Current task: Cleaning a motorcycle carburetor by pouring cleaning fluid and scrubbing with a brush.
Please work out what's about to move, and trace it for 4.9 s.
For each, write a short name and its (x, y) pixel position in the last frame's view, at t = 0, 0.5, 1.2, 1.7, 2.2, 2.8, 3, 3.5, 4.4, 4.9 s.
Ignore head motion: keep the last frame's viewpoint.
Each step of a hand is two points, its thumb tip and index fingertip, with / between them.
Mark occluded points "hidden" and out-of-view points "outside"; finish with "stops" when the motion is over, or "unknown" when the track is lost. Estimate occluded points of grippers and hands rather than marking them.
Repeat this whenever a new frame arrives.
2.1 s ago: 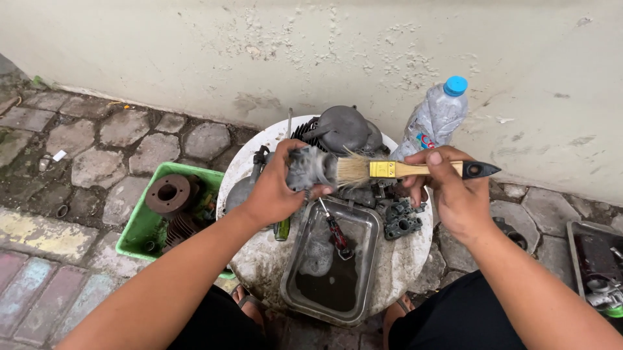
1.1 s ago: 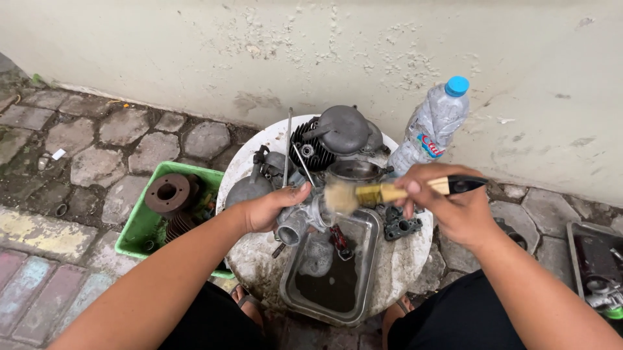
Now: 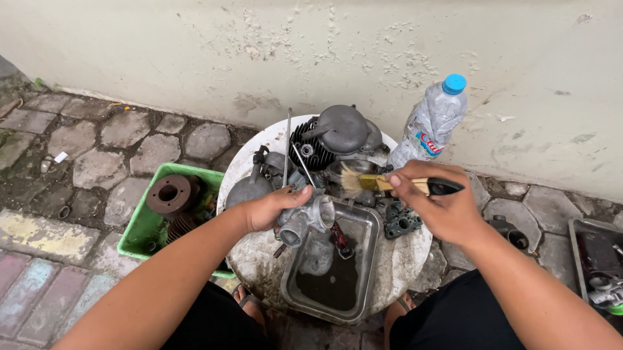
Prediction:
silver metal carburetor body: (307, 216) (306, 216) (307, 216) (306, 216) (304, 216) (302, 218) (304, 218) (323, 198) (317, 167) (316, 178)
wooden paintbrush with black tip: (396, 184) (395, 190) (393, 192) (391, 188) (391, 182) (389, 199) (392, 189) (402, 177) (394, 151) (393, 170)
left hand: (304, 185)/(314, 209) (304, 184)/(314, 211) (309, 184)/(317, 215) (310, 185)/(318, 218) (309, 184)/(316, 216) (303, 190)/(309, 208) (303, 190)/(308, 204) (309, 200)/(307, 188) (340, 187)/(315, 148) (337, 194)/(315, 154)
right hand: (395, 181)/(389, 185) (396, 180)/(393, 194) (394, 185)/(387, 195) (390, 183)/(387, 192) (393, 188)/(384, 183) (398, 191)/(389, 199) (397, 183)/(386, 188) (404, 167)/(397, 175) (411, 139)/(395, 143) (398, 158)/(391, 165)

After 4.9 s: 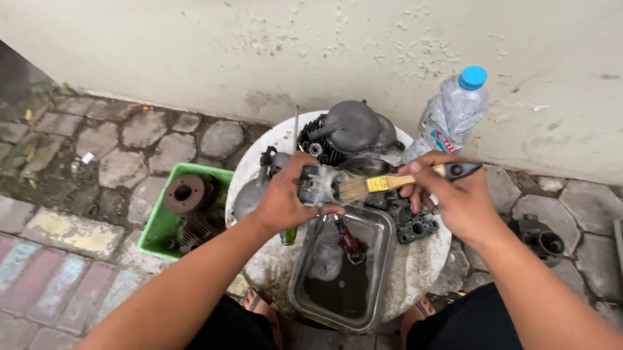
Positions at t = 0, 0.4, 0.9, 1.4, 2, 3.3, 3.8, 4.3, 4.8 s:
silver metal carburetor body: (320, 186) (333, 192) (336, 202) (341, 200) (324, 192) (320, 212) (312, 214) (312, 223) (310, 221)
wooden paintbrush with black tip: (404, 180) (433, 173) (436, 183) (436, 175) (418, 190) (411, 187) (392, 202) stops
left hand: (343, 203)/(319, 160) (347, 219)/(326, 167) (346, 230)/(334, 172) (350, 234)/(344, 178) (342, 220)/(327, 167) (333, 217)/(327, 190) (311, 188)/(315, 203) (320, 198)/(324, 231) (317, 197)/(323, 231)
right hand: (410, 167)/(402, 175) (446, 163)/(432, 169) (440, 172)/(430, 192) (435, 170)/(428, 182) (431, 178)/(415, 187) (421, 186)/(416, 181) (402, 206)/(395, 198) (410, 207)/(399, 202) (405, 209)/(393, 208)

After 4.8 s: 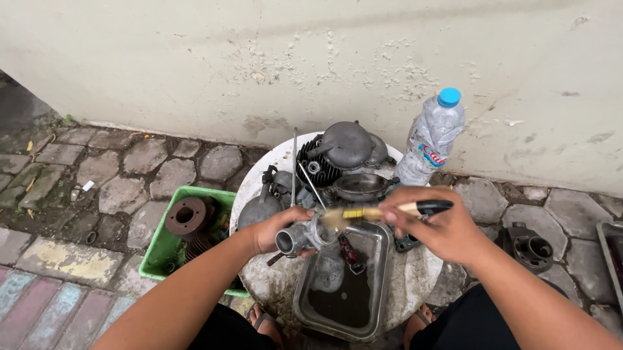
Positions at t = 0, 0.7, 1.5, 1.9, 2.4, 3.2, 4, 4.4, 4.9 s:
left hand: (312, 211)/(320, 243) (311, 210)/(318, 242) (312, 207)/(316, 233) (313, 208)/(314, 232) (314, 207)/(315, 231) (316, 208)/(315, 232) (318, 211)/(316, 237) (311, 213)/(311, 229) (315, 212)/(314, 228)
right hand: (392, 215)/(381, 214) (397, 206)/(392, 210) (390, 199)/(387, 201) stops

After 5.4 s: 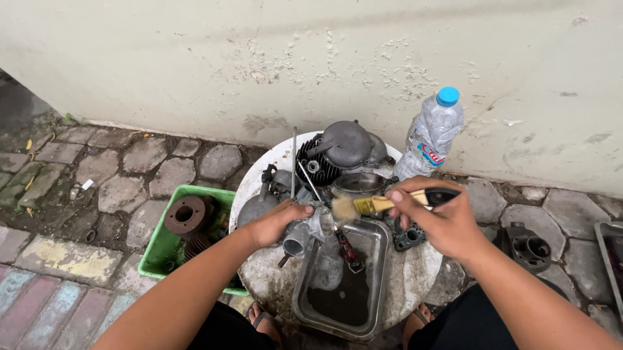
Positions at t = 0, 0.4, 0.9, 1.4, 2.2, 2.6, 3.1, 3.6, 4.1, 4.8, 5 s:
silver metal carburetor body: (310, 228) (310, 226) (313, 228) (315, 221) (306, 229) (313, 228) (315, 222) (315, 220) stops
wooden paintbrush with black tip: (389, 202) (385, 212) (373, 218) (392, 202) (381, 209) (395, 199) (391, 201) (393, 207) (397, 199) (399, 195) (390, 203)
left hand: (316, 206)/(318, 225) (320, 208)/(318, 220) (326, 210)/(317, 215) (313, 200)/(304, 209) (311, 207)/(314, 238) (312, 207)/(313, 230) (306, 207)/(309, 204) (310, 208)/(307, 198) (307, 204)/(308, 191) stops
right hand: (393, 198)/(388, 202) (388, 210)/(382, 214) (369, 218)/(362, 220) (390, 199)/(382, 203) (391, 218)/(376, 207) (403, 207)/(392, 199) (398, 207)/(389, 201) (397, 204)/(392, 213) (400, 192)/(396, 200) (397, 189)/(391, 196) (390, 195)/(382, 202)

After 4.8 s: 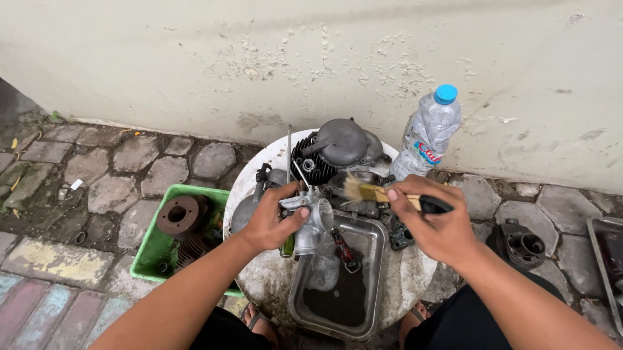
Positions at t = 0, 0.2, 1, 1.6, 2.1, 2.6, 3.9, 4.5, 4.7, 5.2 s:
silver metal carburetor body: (311, 219) (309, 218) (312, 219) (312, 219) (315, 221) (313, 225) (301, 240) (300, 244) (305, 236) (311, 229)
wooden paintbrush with black tip: (393, 197) (384, 205) (379, 211) (385, 212) (395, 204) (388, 212) (375, 213) (375, 224) (396, 213) (380, 212)
left hand: (300, 207)/(301, 194) (301, 205)/(301, 194) (302, 207)/(303, 199) (305, 207)/(305, 202) (309, 208)/(310, 208) (311, 206)/(312, 210) (307, 218)/(316, 250) (308, 221)/(315, 246) (306, 219)/(315, 240) (309, 204)/(316, 212)
right hand: (391, 191)/(385, 198) (385, 198)/(376, 205) (379, 204)/(371, 214) (383, 204)/(372, 213) (395, 192)/(389, 198) (397, 208)/(384, 210) (386, 222)/(370, 212) (383, 231)/(369, 222) (409, 207)/(398, 212) (380, 205)/(378, 212)

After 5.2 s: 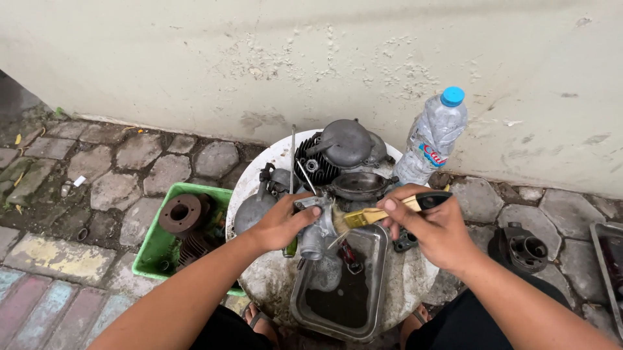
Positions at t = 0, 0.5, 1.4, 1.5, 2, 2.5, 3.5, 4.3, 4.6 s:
silver metal carburetor body: (316, 227) (318, 218) (320, 214) (321, 214) (321, 215) (321, 216) (321, 215) (313, 220) (310, 226)
wooden paintbrush with black tip: (386, 211) (400, 190) (390, 203) (395, 198) (387, 201) (386, 204) (386, 205) (396, 201) (394, 207)
left hand: (315, 202)/(321, 210) (314, 203)/(308, 190) (316, 208)/(315, 208) (316, 210)/(315, 212) (316, 203)/(313, 207) (316, 204)/(315, 210) (319, 205)/(319, 215) (321, 207)/(315, 213) (314, 202)/(318, 219)
right hand: (387, 203)/(384, 211) (415, 171)/(403, 180) (393, 195)/(384, 201) (394, 188)/(386, 197) (389, 189)/(378, 199) (384, 195)/(376, 205) (383, 198)/(377, 206) (392, 194)/(386, 203) (392, 202)/(380, 206)

